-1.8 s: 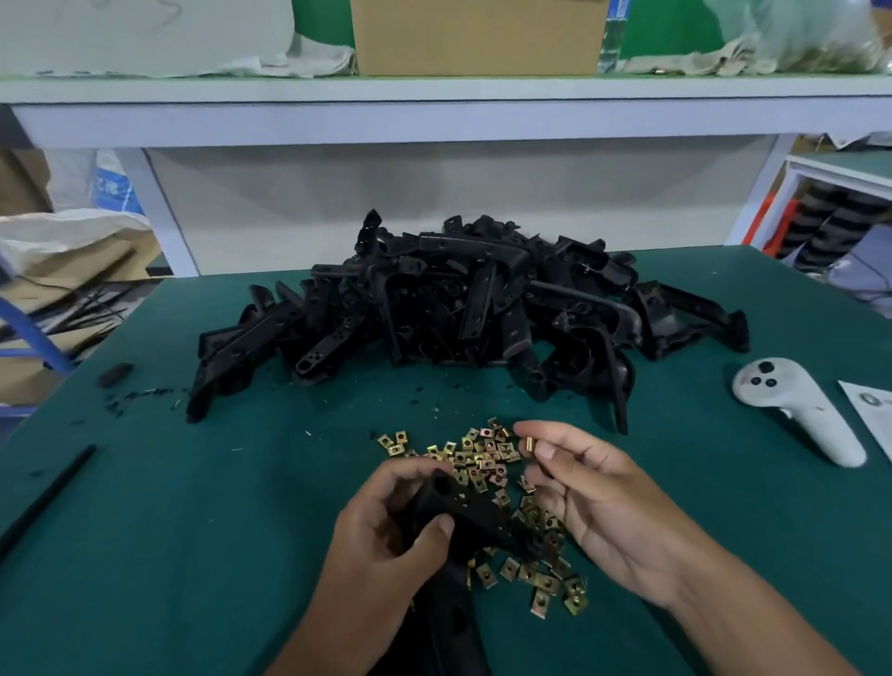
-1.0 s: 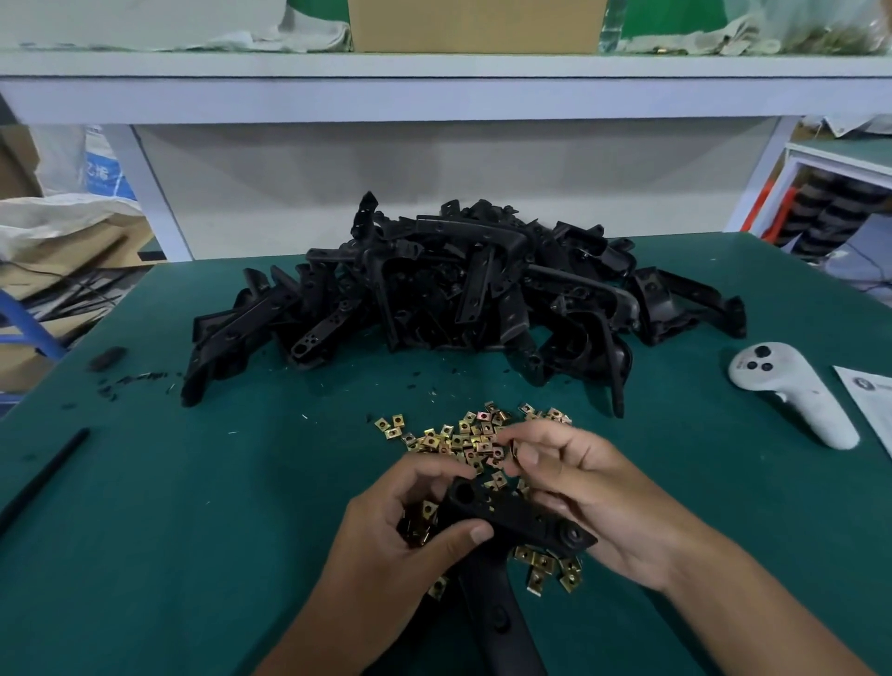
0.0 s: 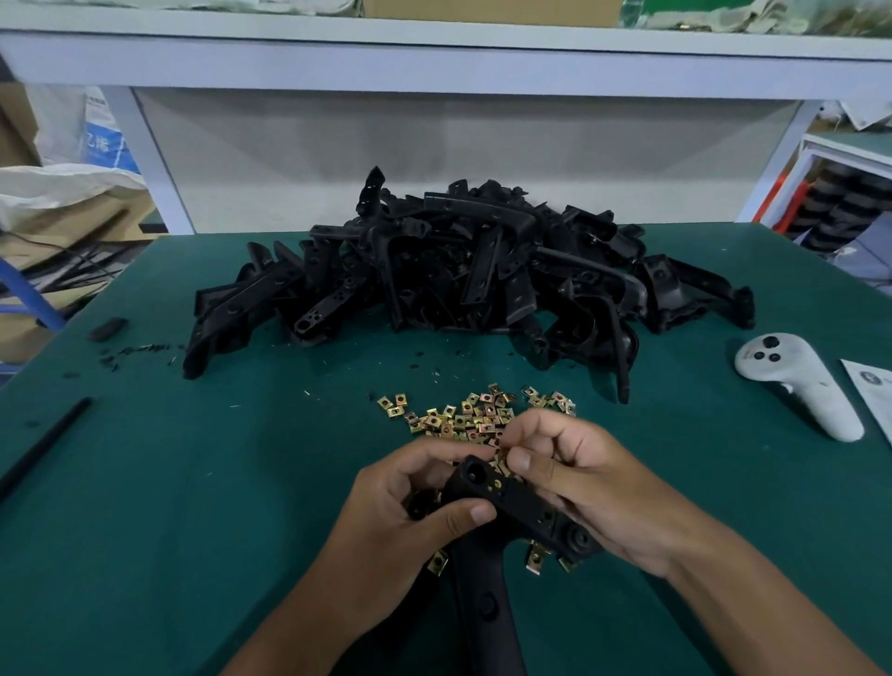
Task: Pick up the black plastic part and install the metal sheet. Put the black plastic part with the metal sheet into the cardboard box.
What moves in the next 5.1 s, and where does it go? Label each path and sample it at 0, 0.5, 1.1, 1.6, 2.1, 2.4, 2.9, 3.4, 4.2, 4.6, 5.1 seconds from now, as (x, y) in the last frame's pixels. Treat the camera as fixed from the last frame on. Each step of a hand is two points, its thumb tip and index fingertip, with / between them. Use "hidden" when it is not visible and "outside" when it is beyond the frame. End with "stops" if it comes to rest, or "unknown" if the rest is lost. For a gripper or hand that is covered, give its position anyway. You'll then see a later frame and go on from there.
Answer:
black plastic handle part: (478, 555) (482, 553) (476, 552) (467, 519) (456, 527) (456, 535) (459, 552) (458, 550) (491, 534) (818, 645) outside
brass metal clip: (503, 459) (499, 467) (493, 481) (450, 437) (454, 446) (463, 454) (456, 462) (443, 457) (431, 450) (713, 553) outside
brass metal clip: hidden hidden hidden (547, 444) (534, 427) (508, 453) (505, 464) (497, 467) (485, 441) (808, 552) hidden
left hand: (498, 497)/(489, 447) (494, 502)/(487, 448) (499, 503)/(477, 470) (455, 455)/(438, 443) (452, 457)/(461, 433) (468, 469)/(473, 441) (492, 506)/(468, 453) (492, 495)/(458, 448) (465, 473)/(449, 452) (779, 629)/(736, 549) unknown
right hand: (507, 450)/(496, 452) (508, 455)/(498, 464) (511, 458)/(488, 460) (550, 465)/(529, 408) (539, 426)/(520, 392) (513, 454)/(506, 407) (503, 460)/(510, 419) (515, 444)/(507, 435) (514, 441)/(494, 425) (874, 571)/(855, 582) unknown

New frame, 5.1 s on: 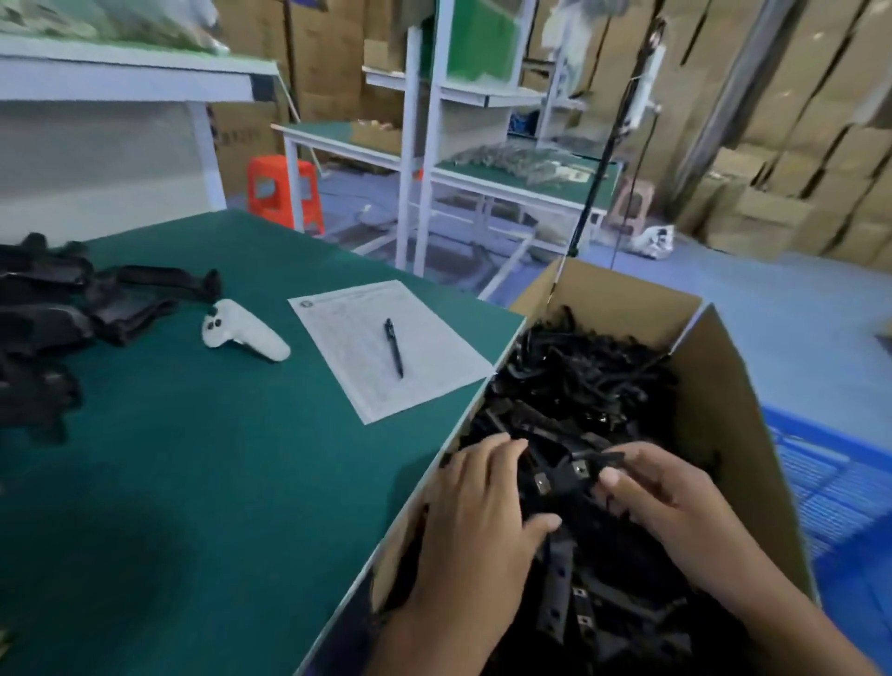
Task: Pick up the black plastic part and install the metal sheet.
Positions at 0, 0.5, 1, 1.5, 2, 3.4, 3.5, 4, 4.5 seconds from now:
black plastic handle part: (31, 396) (31, 396) outside outside outside outside outside outside outside
left hand: (560, 500)/(543, 435) outside outside outside outside outside outside outside outside
right hand: (601, 473)/(590, 468) (260, 479)/(271, 472) (14, 377)/(23, 393) outside outside outside outside outside outside

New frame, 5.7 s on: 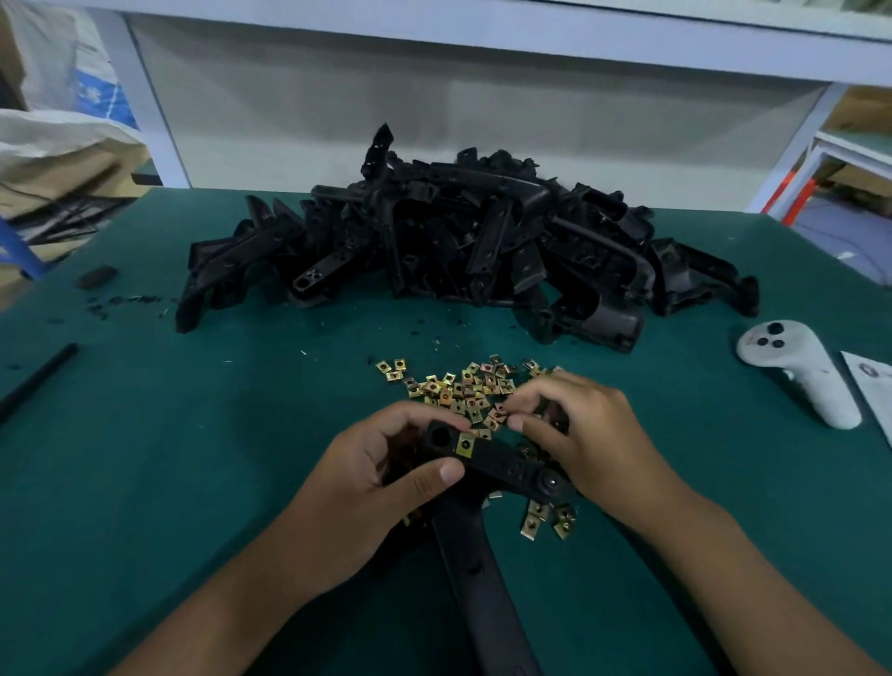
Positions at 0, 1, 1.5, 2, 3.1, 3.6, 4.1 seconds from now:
black plastic handle part: (460, 527) (458, 529) (457, 525) (404, 556) (392, 534) (428, 554) (433, 548)
brass metal clip: (466, 445) (455, 442) (443, 440) (412, 472) hidden (416, 440) (418, 443)
brass metal clip: hidden (545, 388) (527, 395) (456, 442) (492, 410) (481, 423) (477, 442)
left hand: (469, 459)/(468, 425) (463, 469)/(463, 422) (452, 468)/(454, 430) (458, 458)/(457, 439) (433, 410)/(434, 394) (477, 497)/(445, 427) (474, 489)/(443, 433)
right hand: (506, 421)/(504, 415) (547, 390)/(545, 378) (527, 387)/(520, 403) (469, 445)/(460, 422) (501, 407)/(490, 388) (496, 428)/(480, 411) (489, 434)/(477, 428)

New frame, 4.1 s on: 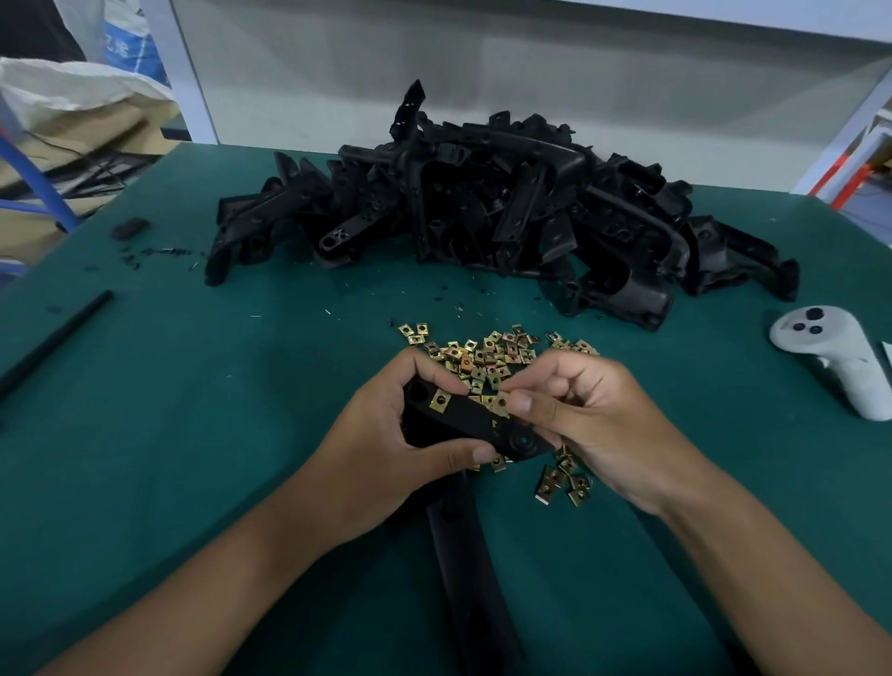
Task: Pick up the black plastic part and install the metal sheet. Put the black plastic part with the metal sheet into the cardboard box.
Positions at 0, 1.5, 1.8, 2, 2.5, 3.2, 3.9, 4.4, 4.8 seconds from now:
black plastic handle part: (450, 502) (453, 502) (457, 499) (450, 491) (495, 451) outside hidden hidden hidden
black plastic handle part: (627, 290) (627, 290) (627, 290) (627, 290) (627, 290) (627, 290) (627, 290) (627, 290) (642, 263)
brass metal clip: (440, 401) (434, 404) (436, 401) (426, 393) (460, 380) outside hidden hidden hidden
brass metal clip: (499, 404) (496, 408) (497, 406) (480, 408) (519, 377) outside hidden hidden hidden
left hand: (494, 449)/(465, 393) (493, 457)/(462, 406) (493, 448)/(460, 401) (488, 441)/(448, 393) (472, 407)/(460, 373) outside outside (392, 339)/(416, 378) (391, 333)/(415, 379)
right hand: (512, 396)/(500, 390) (526, 377)/(497, 393) (512, 389)/(499, 402) (533, 366)/(487, 390) (509, 388)/(512, 368) outside outside (569, 311)/(594, 292) (679, 235)/(674, 229)

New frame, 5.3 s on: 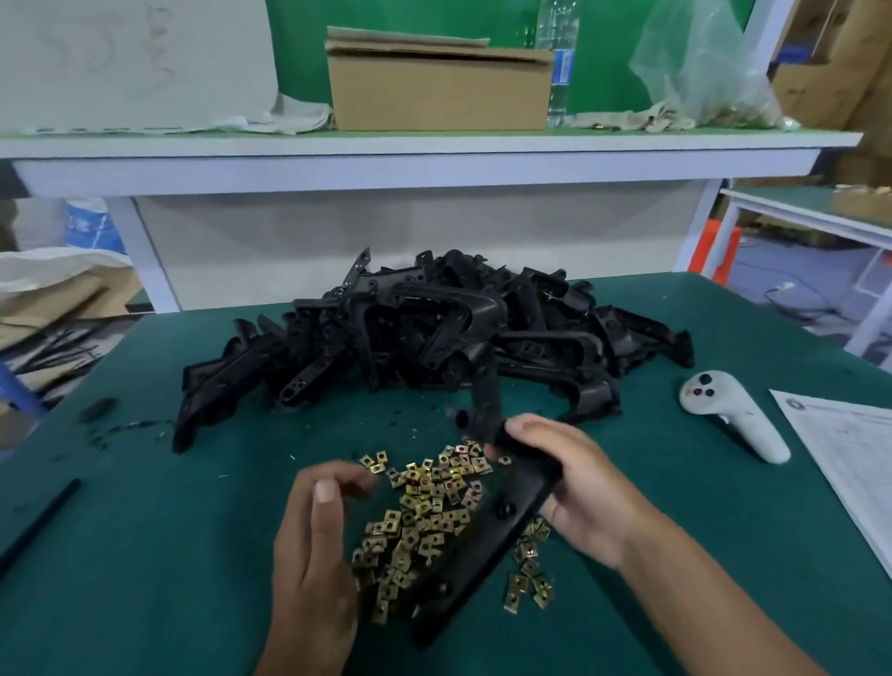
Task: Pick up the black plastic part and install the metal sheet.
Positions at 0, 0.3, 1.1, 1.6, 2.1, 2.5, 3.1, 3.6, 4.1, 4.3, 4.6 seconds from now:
black plastic handle part: (509, 505) (482, 521) (371, 536) (401, 589) (428, 598) (431, 598) (437, 596) (437, 594) (443, 596) (444, 594) (440, 586)
brass metal clip: hidden hidden hidden (477, 463) (463, 490) (459, 496) (453, 496) (450, 497) (460, 504) (454, 512) (442, 504)
left hand: (323, 481)/(371, 479) (422, 527)/(439, 492) (377, 484)/(403, 469) (438, 511)/(436, 505) (451, 531)/(437, 502) (452, 532)/(439, 494) (448, 531)/(434, 493) (446, 528)/(431, 491) (460, 534)/(443, 499) (460, 533)/(440, 501) (450, 521)/(440, 478)
right hand: (501, 430)/(501, 440) (490, 454)/(493, 451) (454, 535)/(455, 524) (487, 463)/(468, 459) (472, 480)/(457, 470) (468, 490)/(457, 479) (461, 482)/(448, 475) (468, 479)/(447, 472) (463, 493)/(455, 501) (465, 498)/(453, 505) (483, 463)/(444, 490)

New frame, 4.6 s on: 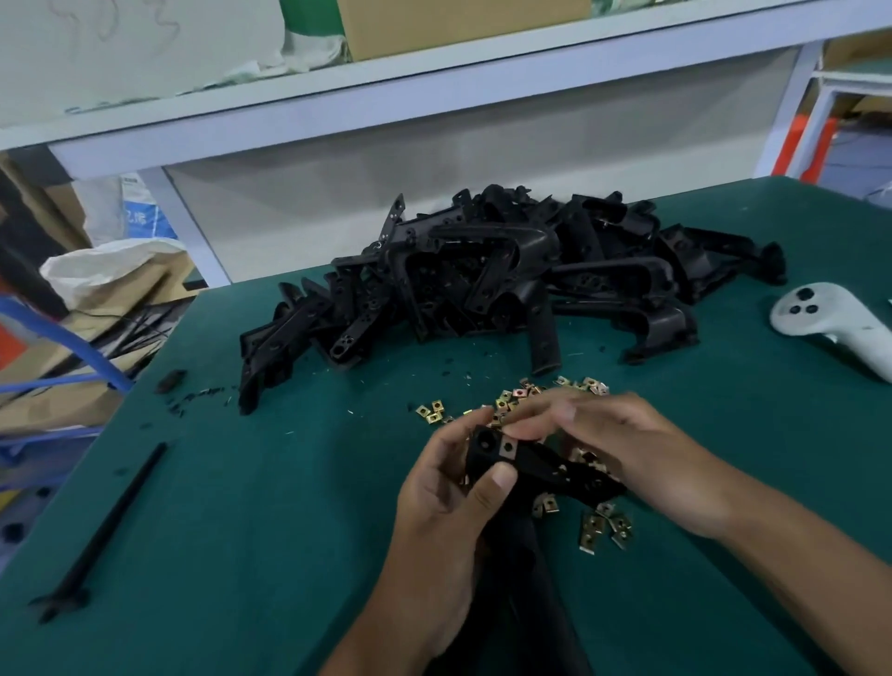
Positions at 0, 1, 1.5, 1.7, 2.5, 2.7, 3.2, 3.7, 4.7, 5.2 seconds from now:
black plastic handle part: (513, 530) (470, 514) (479, 530) (486, 537) (512, 549) (513, 551) (514, 550) (516, 554) (512, 554) (507, 546)
brass metal clip: (509, 447) (438, 431) (448, 443) (455, 444) (479, 460) (480, 461) (480, 462) (481, 465) (480, 463) (464, 453)
brass metal clip: hidden hidden (565, 411) (558, 391) (537, 439) (533, 445) (533, 444) (536, 448) (540, 458) (517, 442)
left hand: (519, 464)/(504, 421) (469, 451)/(452, 427) (502, 479)/(443, 435) (509, 484)/(452, 432) (539, 494)/(497, 446) (544, 498)/(498, 450) (535, 501)/(497, 452) (539, 504)/(502, 455) (542, 511)/(506, 459) (520, 481)/(481, 444)
right hand: (551, 402)/(509, 433) (549, 457)/(550, 437) (554, 418)/(563, 413) (562, 398)/(557, 389) (533, 437)/(527, 425) (532, 438)/(524, 436) (537, 436)/(531, 436) (541, 437)/(536, 442) (546, 449)/(541, 459) (521, 489)/(517, 440)

